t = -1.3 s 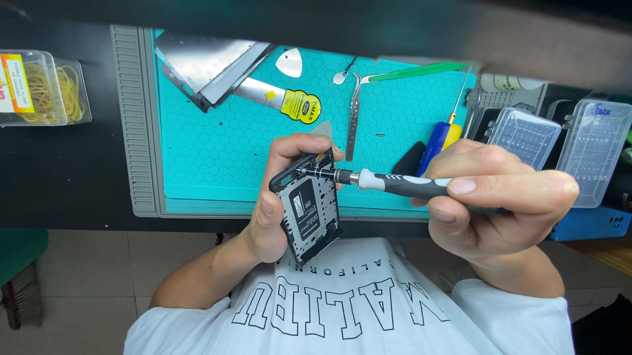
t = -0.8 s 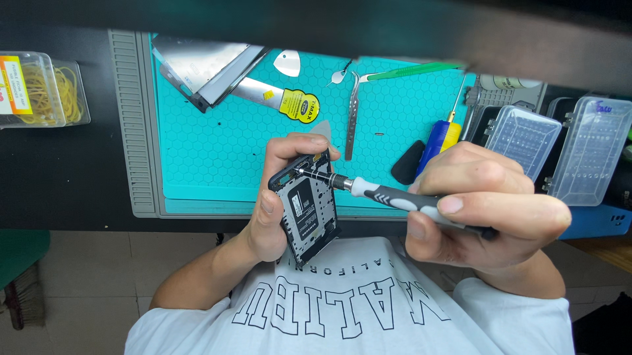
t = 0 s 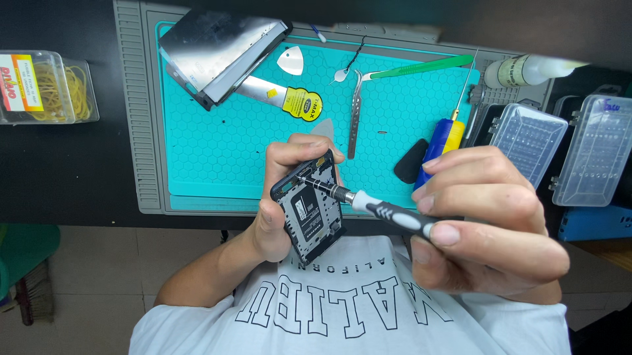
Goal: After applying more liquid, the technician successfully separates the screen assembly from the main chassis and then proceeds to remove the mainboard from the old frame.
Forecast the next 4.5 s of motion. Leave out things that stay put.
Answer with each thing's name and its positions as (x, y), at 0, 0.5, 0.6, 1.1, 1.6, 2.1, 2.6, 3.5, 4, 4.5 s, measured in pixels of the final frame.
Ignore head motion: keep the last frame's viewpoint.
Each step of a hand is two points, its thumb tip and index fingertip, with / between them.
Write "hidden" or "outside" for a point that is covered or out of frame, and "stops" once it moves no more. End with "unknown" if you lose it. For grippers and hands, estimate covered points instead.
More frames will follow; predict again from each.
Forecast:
black opened phone chassis: (309, 208) (309, 215) (309, 215) (310, 214) (310, 216) (310, 214) (312, 218) (316, 216) (327, 213) (321, 214)
grey and white precision screwdriver: (397, 215) (406, 218) (404, 219) (406, 217) (405, 220) (403, 221) (409, 222) (401, 231) (408, 222) (396, 208)
left hand: (264, 204)/(320, 155) (261, 213)/(321, 163) (263, 213)/(322, 163) (265, 211)/(324, 162) (265, 211)/(325, 164) (269, 213)/(322, 163) (270, 215)/(326, 166) (288, 224)/(323, 166) (294, 222)/(348, 172) (277, 206)/(337, 154)
right hand: (424, 247)/(462, 232) (435, 247)/(449, 222) (433, 247)/(446, 225) (436, 242)/(449, 222) (436, 243)/(449, 224) (425, 241)/(445, 234) (439, 241)/(468, 231) (418, 256)/(454, 255) (426, 308)/(436, 218) (411, 228)/(415, 211)

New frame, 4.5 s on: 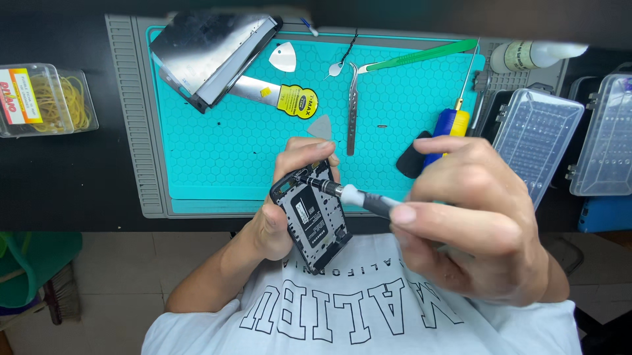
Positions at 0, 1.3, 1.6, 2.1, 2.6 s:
black opened phone chassis: (312, 215) (304, 224) (302, 233) (296, 232) (267, 213)
grey and white precision screwdriver: (385, 207) (393, 217) (385, 221) (379, 221) (404, 155)
left hand: (265, 209)/(328, 152) (254, 213)/(327, 148) (243, 204)/(328, 149) (236, 203)/(322, 150) (248, 261)/(266, 145)
right hand: (403, 227)/(404, 211) (404, 277)/(416, 204) (395, 270)/(431, 226) (384, 308)/(412, 219) (413, 174)/(441, 171)

